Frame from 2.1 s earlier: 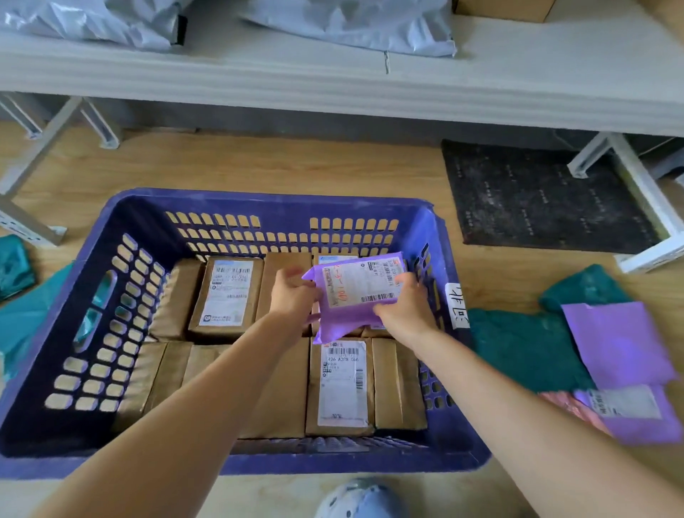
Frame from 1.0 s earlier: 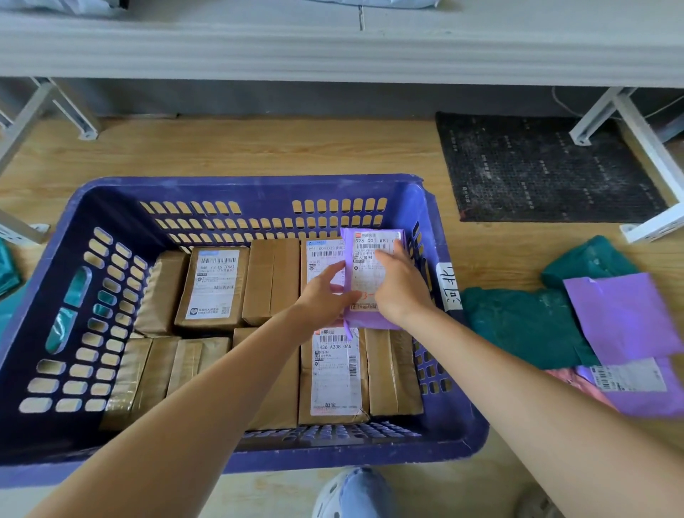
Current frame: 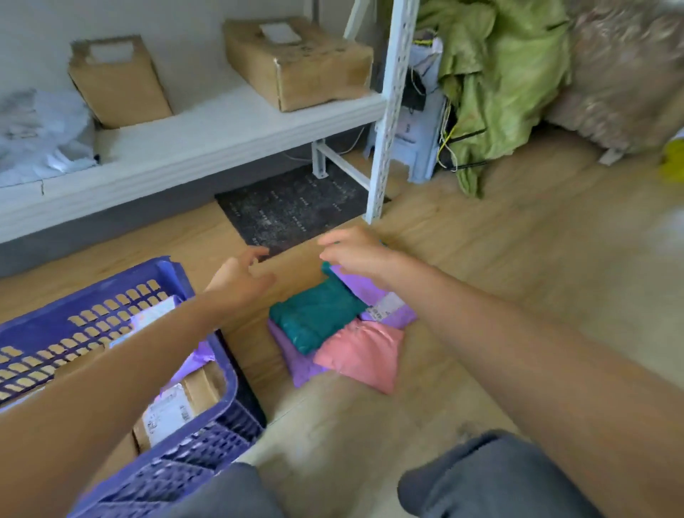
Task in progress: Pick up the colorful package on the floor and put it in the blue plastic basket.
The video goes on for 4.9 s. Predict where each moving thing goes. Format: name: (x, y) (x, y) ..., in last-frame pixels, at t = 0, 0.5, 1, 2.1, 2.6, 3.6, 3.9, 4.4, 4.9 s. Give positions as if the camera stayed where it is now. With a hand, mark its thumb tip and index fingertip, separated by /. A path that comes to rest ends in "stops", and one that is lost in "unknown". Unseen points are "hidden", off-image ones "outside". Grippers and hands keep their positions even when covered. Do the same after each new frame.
large flat teal mailer: (515, 348) (515, 348) (515, 348) (527, 344) (531, 290) (119, 198) outside outside (17, 391)
left hand: (275, 272)/(268, 248) (443, 305)/(436, 283) (488, 354)/(489, 343) (493, 369)/(507, 342) (483, 288)/(486, 285) (46, 235)/(38, 222) outside outside (68, 415)/(64, 414)
right hand: (325, 255)/(321, 248) (526, 289)/(525, 275) (572, 374)/(582, 363) (554, 367)/(551, 363) (572, 296)/(558, 300) (194, 296)/(208, 271) (107, 338)/(142, 318) (74, 388)/(94, 348) (76, 414)/(95, 373)

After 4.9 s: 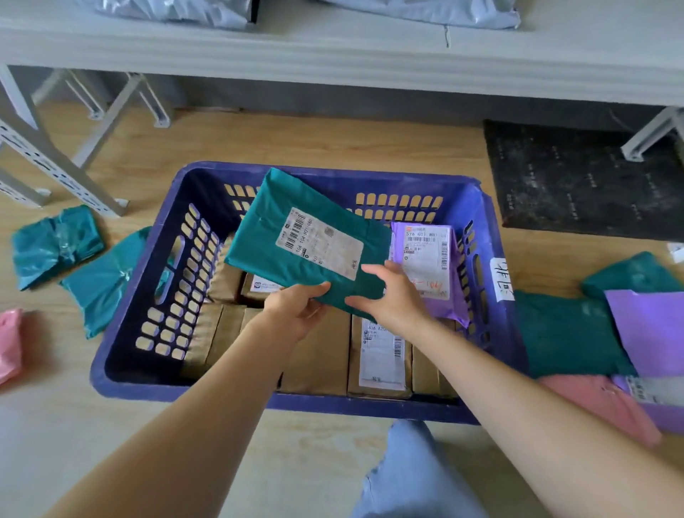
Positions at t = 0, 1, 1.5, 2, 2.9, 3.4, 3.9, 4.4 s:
large flat teal mailer: (312, 244) (334, 264) (334, 272) stops
left hand: (330, 288)/(320, 281) (348, 303)/(341, 313) (384, 272)/(380, 276) outside outside outside outside outside
right hand: (343, 297)/(361, 263) (383, 300)/(365, 269) (423, 293)/(417, 244) outside outside outside outside outside

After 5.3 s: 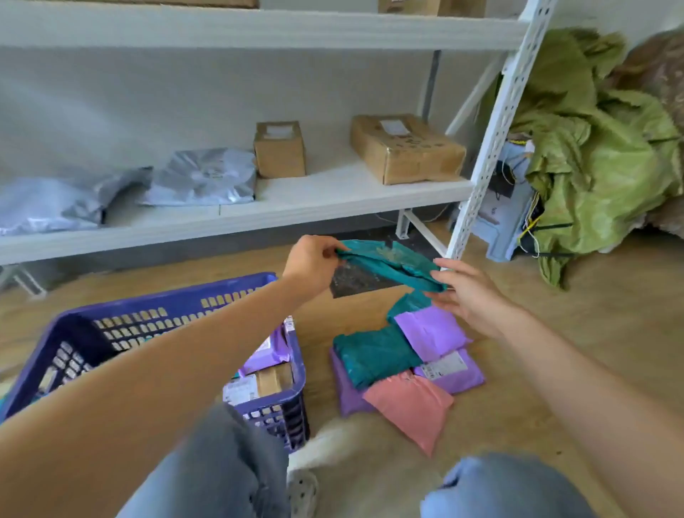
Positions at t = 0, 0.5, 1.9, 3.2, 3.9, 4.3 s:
small teal mailer: (390, 264) (214, 284) (177, 333) (207, 403) (211, 409) (208, 401)
left hand: (336, 257)/(342, 253) (140, 304)/(160, 294) (130, 337)/(133, 333) (172, 412)/(173, 413) (173, 421)/(178, 420) (171, 410)/(183, 405)
right hand: (431, 274)/(430, 260) (254, 298)/(253, 278) (207, 335)/(225, 311) (231, 398)/(241, 399) (241, 392)/(252, 392) (227, 364)/(242, 370)

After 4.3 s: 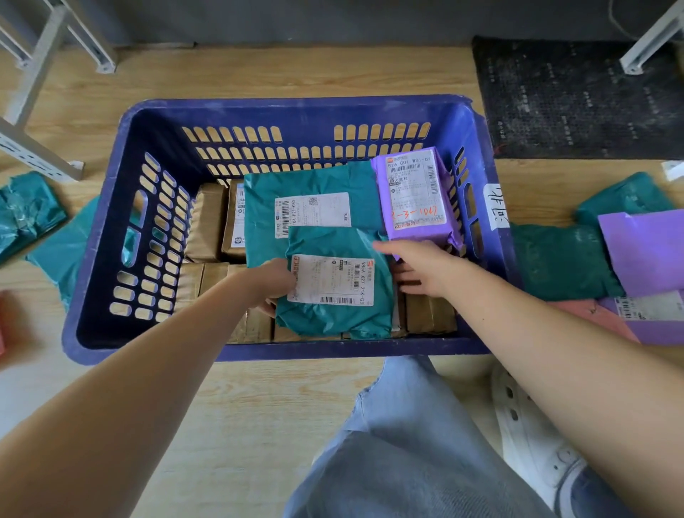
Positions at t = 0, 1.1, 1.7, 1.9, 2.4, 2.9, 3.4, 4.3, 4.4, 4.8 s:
boxy purple package: (417, 197) (419, 183) (410, 187) (412, 187) (416, 195) stops
small teal mailer: (336, 282) (399, 282) (394, 287) stops
flat purple mailer: (645, 251) (645, 251) (645, 251) (645, 251) (645, 251) (645, 251) (645, 251) outside outside outside
left hand: (293, 283)/(305, 279) (358, 283)/(379, 279) (339, 251)/(333, 260) (326, 267)/(324, 270) (443, 176)/(443, 153) outside (639, 240)/(647, 218) (652, 243)/(645, 231) (676, 226)/(666, 223) outside
right hand: (372, 246)/(384, 253) (427, 186)/(429, 217) (414, 220)/(427, 205) (419, 225)/(428, 201) (565, 164)/(586, 119) outside outside outside outside outside

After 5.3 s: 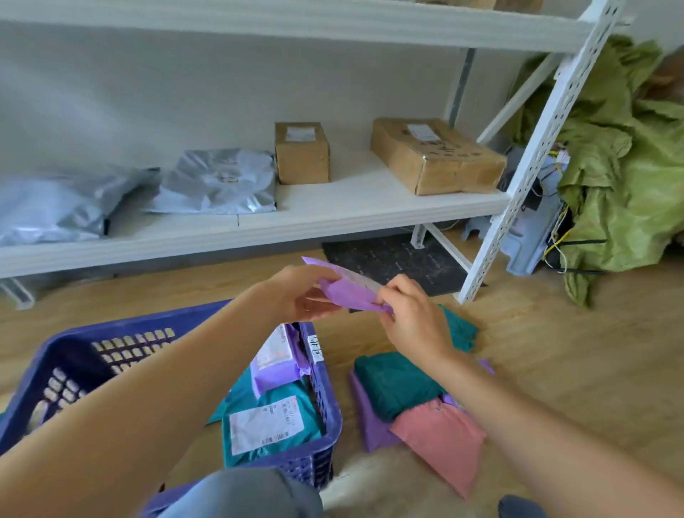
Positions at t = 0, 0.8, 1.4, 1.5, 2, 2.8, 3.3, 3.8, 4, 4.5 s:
flat purple mailer: (347, 287) (175, 366) (134, 415) (128, 418) (128, 425) (117, 421) stops
left hand: (341, 281)/(337, 285) (120, 393)/(130, 380) (107, 459)/(107, 448) (99, 466)/(91, 460) (119, 471)/(134, 410) (248, 354)/(253, 325) (392, 384)/(404, 357) (419, 438)/(423, 416) (412, 446)/(420, 423) (408, 449)/(422, 424)
right hand: (389, 316)/(380, 307) (222, 361)/(232, 346) (179, 398)/(188, 377) (177, 395)/(178, 378) (153, 415)/(164, 376) (299, 345)/(300, 322) (435, 391)/(441, 371) (466, 455)/(474, 442) (463, 462)/(472, 454) (467, 443)/(472, 450)

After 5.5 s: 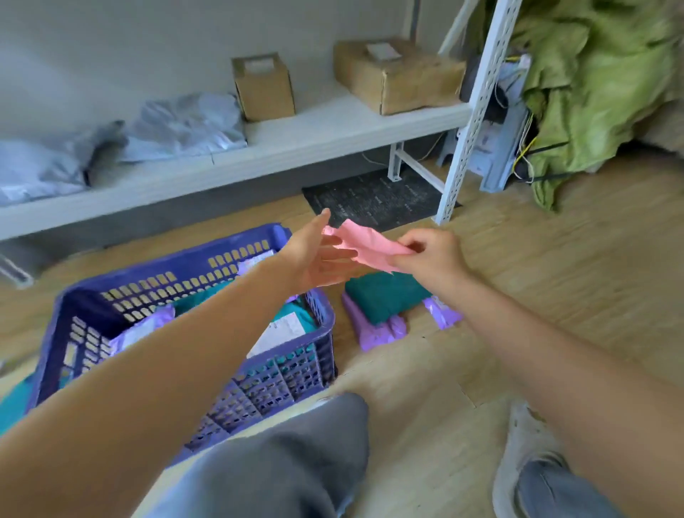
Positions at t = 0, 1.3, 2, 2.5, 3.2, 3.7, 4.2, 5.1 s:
pink mailer: (367, 246) (170, 311) (184, 360) (174, 386) (172, 386) (157, 388) (148, 387) hidden
left hand: (332, 213)/(349, 242) (115, 354)/(117, 334) (121, 361)/(98, 349) (133, 390)/(141, 358) (131, 365)/(131, 372) (128, 371)/(133, 360) (164, 329)/(168, 304) (375, 285)/(376, 264)
right hand: (384, 261)/(390, 253) (188, 326)/(194, 315) (213, 331)/(200, 326) (191, 349)/(171, 353) (203, 353)/(201, 347) (197, 354)/(193, 355) (207, 308)/(221, 287) (416, 291)/(422, 282)

